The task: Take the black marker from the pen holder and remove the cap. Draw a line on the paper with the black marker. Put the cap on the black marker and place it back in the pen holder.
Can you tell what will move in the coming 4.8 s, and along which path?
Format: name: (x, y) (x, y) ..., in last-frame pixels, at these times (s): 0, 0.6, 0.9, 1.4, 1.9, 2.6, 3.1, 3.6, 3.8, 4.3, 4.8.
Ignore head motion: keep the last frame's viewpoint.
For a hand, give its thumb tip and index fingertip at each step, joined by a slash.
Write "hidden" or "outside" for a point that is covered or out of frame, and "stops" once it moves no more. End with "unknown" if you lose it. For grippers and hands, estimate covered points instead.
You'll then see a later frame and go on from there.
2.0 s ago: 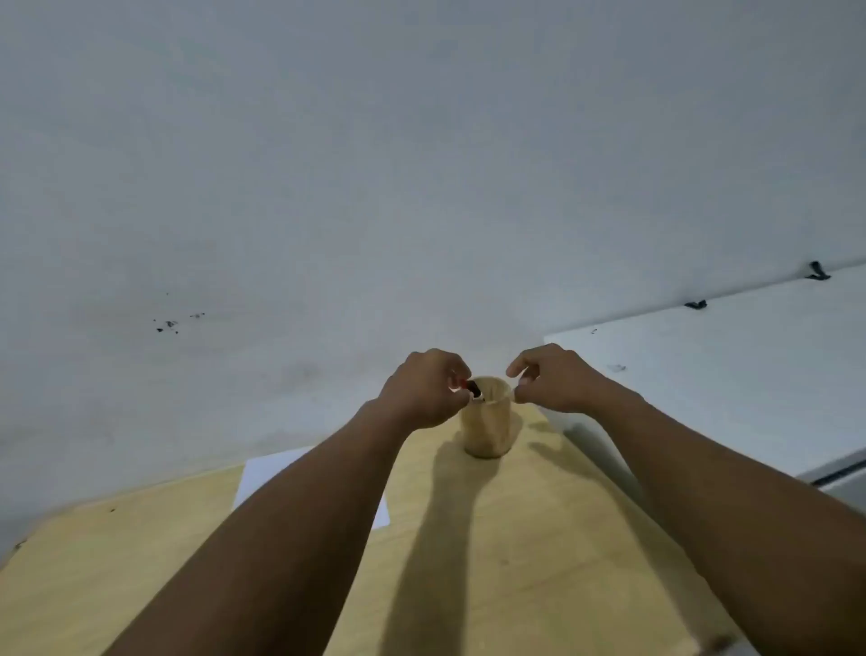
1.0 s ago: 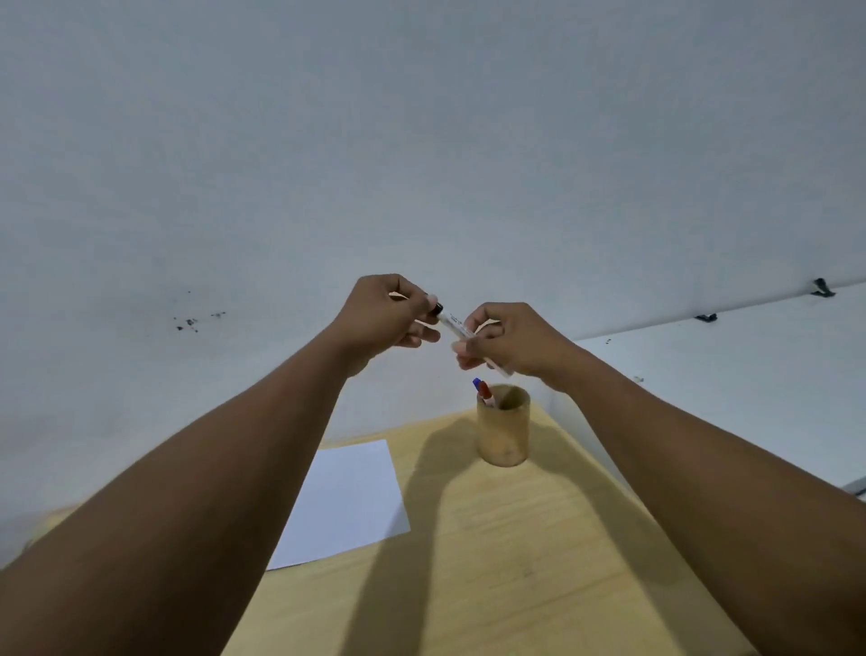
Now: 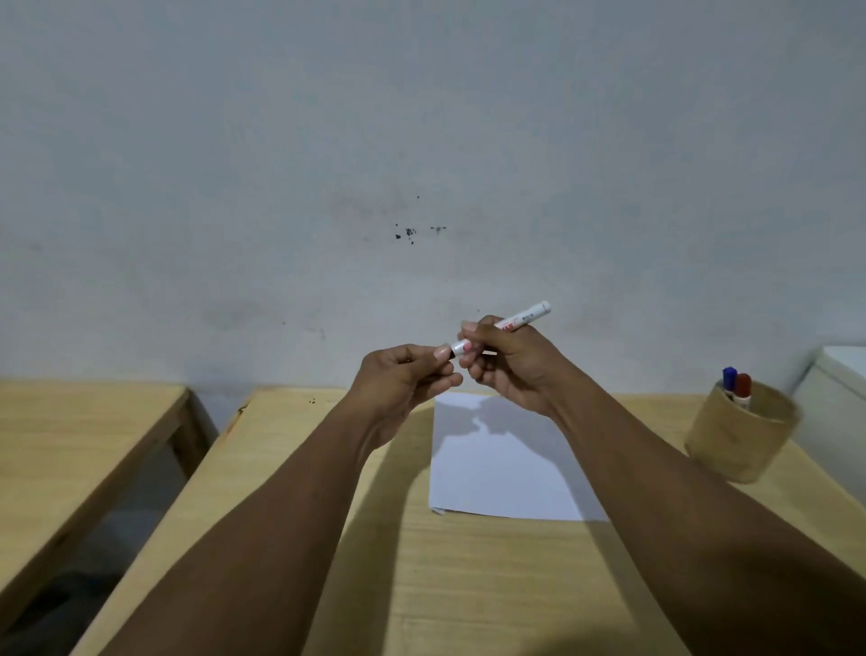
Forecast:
black marker: (501, 327) (502, 360) (499, 375) (480, 378) (484, 377) (519, 358) (653, 334) (804, 351) (826, 357) (818, 329) (791, 388)
black marker cap: (448, 354) (445, 416) (445, 441) (444, 439) (445, 438) (498, 383) (545, 335) (701, 345) (732, 353) (768, 354) (800, 355)
left hand: (444, 354)/(447, 361) (447, 416)/(444, 419) (454, 442)/(449, 438) (457, 437)/(447, 440) (457, 437)/(446, 438) (454, 425)/(442, 433) (547, 334)/(549, 341) (706, 342)/(699, 348) (739, 351)/(726, 356) (772, 311)/(759, 316) (816, 372)/(805, 354)
right hand: (462, 327)/(472, 340) (470, 358)/(474, 366) (465, 382)/(472, 390) (445, 386)/(457, 393) (448, 384)/(460, 390) (480, 352)/(485, 359) (615, 325)/(619, 342) (760, 328)/(759, 349) (774, 336)/(775, 357) (858, 301)/(839, 320) (777, 394)/(778, 399)

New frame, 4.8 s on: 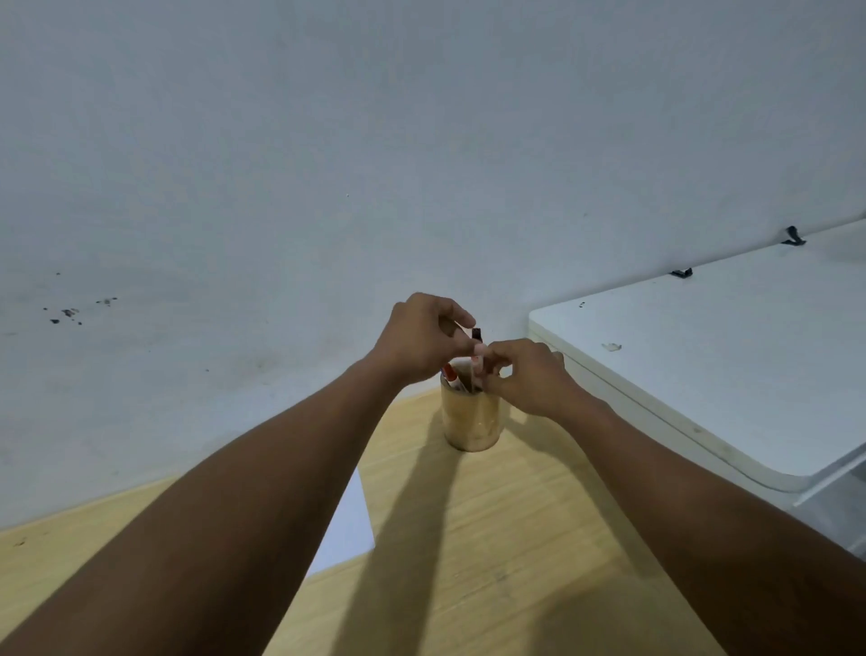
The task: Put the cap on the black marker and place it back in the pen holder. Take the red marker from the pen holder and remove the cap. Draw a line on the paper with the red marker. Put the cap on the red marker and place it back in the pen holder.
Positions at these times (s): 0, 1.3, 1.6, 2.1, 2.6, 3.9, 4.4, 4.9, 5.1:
black marker: (478, 363) hidden (452, 381) stops
black marker cap: (476, 334) hidden (446, 369) stops
red marker: (455, 384) (285, 311) (222, 368) (239, 372) (256, 436) (279, 414) (360, 352) (419, 339) (428, 340)
red marker cap: (449, 372) (215, 292) (147, 401) (101, 454) (189, 528) hidden (234, 376) (344, 348) (356, 343)
left hand: (478, 348)/(470, 334) (206, 263)/(215, 302) (131, 388)/(151, 405) (97, 449)/(103, 473) (201, 522)/(197, 528) (198, 515)/(191, 527) (229, 374)/(241, 376) (337, 342)/(345, 346) (349, 336)/(360, 344)
right hand: (473, 370)/(478, 373) (284, 312)/(288, 312) (182, 365)/(189, 378) (204, 371)/(207, 382) (215, 454)/(224, 459) (241, 418)/(244, 426) (344, 343)/(329, 357) (400, 326)/(394, 343) (404, 325)/(401, 341)

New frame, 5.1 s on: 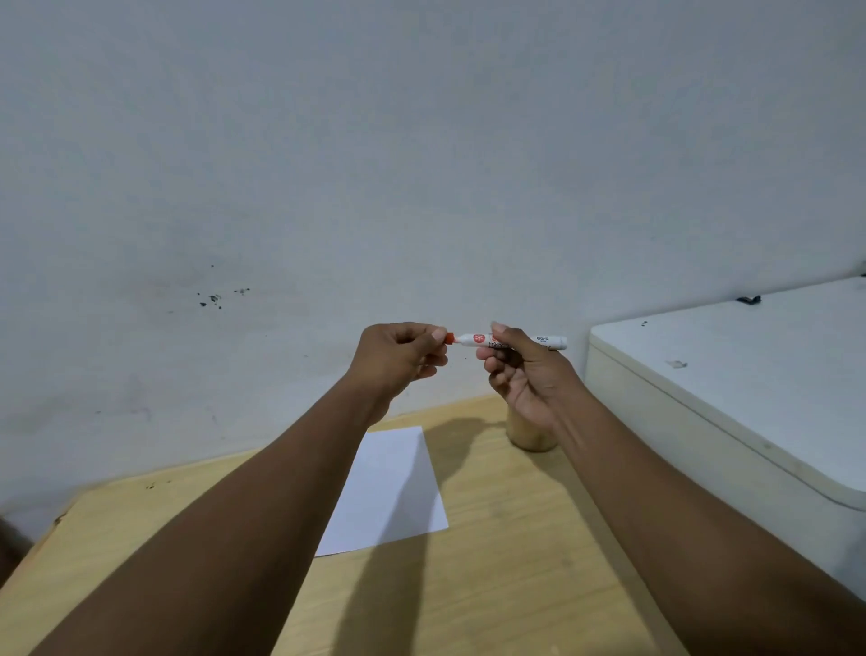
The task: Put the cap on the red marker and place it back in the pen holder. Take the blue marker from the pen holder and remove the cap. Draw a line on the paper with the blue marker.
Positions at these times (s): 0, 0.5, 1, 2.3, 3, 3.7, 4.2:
red marker: (509, 341) (509, 306) (532, 335) (529, 389) stops
red marker cap: (448, 338) (457, 303) (518, 295) (525, 377) stops
blue marker: hidden hidden hidden (454, 300) (324, 374) (346, 399) (343, 420)
blue marker cap: (510, 368) (510, 368) (510, 368) (413, 276) (266, 401) (285, 466) (284, 468)
left hand: (440, 332)/(448, 340) (450, 299)/(455, 308) (523, 300)/(522, 299) (402, 266)/(406, 277) (258, 387)/(268, 417) (277, 455)/(279, 481) (274, 454)/(273, 486)
right hand: (488, 326)/(485, 340) (513, 290)/(505, 307) (532, 358)/(535, 358) (453, 314)/(453, 315) (281, 374)/(287, 391) (314, 408)/(316, 413) (313, 433)/(321, 436)

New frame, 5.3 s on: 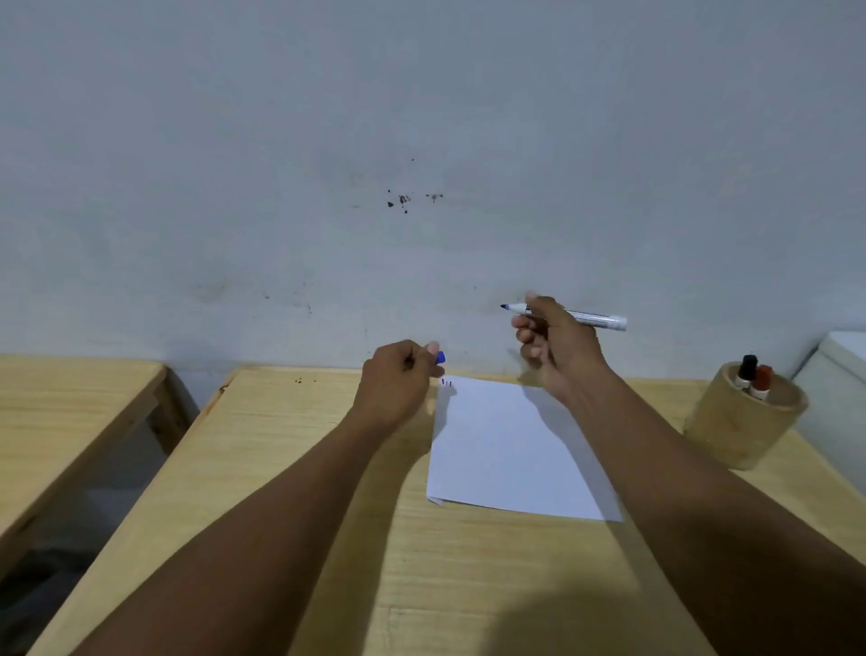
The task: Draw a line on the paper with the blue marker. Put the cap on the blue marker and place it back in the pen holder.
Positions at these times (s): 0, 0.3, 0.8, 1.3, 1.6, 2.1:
blue marker: (566, 317) (641, 297) (787, 308) (816, 294) (790, 332) (773, 390)
blue marker cap: (440, 357) (525, 306) (691, 307) (747, 270) (785, 275) (777, 375)
left hand: (430, 342)/(434, 374) (515, 303)/(522, 313) (681, 303)/(686, 312) (736, 268)/(742, 275) (794, 280)/(787, 281) (783, 355)/(785, 362)
right hand: (525, 297)/(528, 308) (600, 291)/(596, 300) (730, 285)/(725, 306) (854, 296)/(844, 302) (777, 358)/(784, 356) (775, 393)/(768, 398)

